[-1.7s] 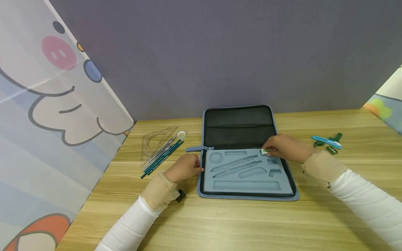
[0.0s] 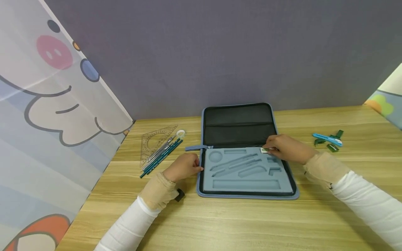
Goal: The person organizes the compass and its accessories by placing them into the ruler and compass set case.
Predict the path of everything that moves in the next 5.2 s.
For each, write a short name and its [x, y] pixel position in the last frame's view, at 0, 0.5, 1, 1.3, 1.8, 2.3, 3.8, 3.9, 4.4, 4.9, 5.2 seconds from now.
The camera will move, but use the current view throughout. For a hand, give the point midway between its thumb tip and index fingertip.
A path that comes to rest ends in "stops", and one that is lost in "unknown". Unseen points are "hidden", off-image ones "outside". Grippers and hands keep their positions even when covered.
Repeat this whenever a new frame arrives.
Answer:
right hand: [268, 153] [268, 153] [268, 153] [268, 153] [268, 154] [269, 151] [267, 153] [267, 153] [269, 152] [279, 150] [287, 146]

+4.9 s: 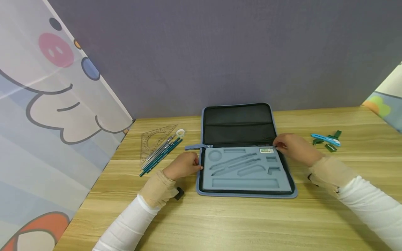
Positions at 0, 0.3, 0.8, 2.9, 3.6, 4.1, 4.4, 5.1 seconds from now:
small dark green pencil sharpener: [330, 148] [330, 148] hidden hidden [323, 147] [310, 148] [302, 150] [292, 149]
right hand: [278, 149] [285, 146] [298, 146] unknown

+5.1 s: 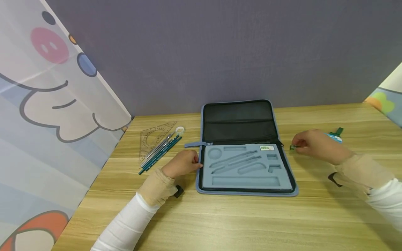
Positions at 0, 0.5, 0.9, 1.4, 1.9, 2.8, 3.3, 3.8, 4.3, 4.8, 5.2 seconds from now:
small dark green pencil sharpener: [293, 147] [285, 151] [277, 153] [273, 155] stops
right hand: [298, 151] [290, 154] [282, 155] [276, 158] stops

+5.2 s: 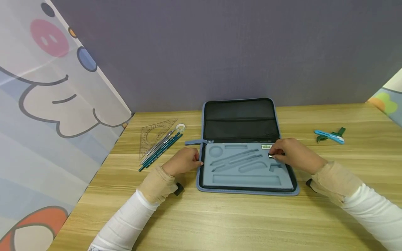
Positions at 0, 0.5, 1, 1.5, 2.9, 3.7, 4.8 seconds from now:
right hand: [275, 159] [275, 159] [276, 159] [275, 161] [304, 147] [324, 139] [327, 141]

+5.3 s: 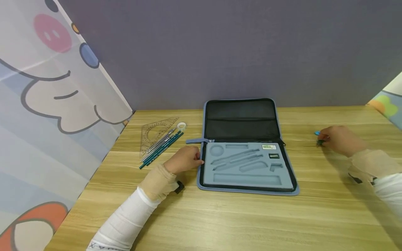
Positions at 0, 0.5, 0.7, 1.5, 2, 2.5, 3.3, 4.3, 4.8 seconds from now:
dark green L-shaped compass attachment: [320, 142] [315, 145] [310, 146] [287, 156] [277, 163] [274, 165] stops
right hand: [328, 144] [321, 148] [316, 149] [292, 159] [283, 165] [279, 169] stops

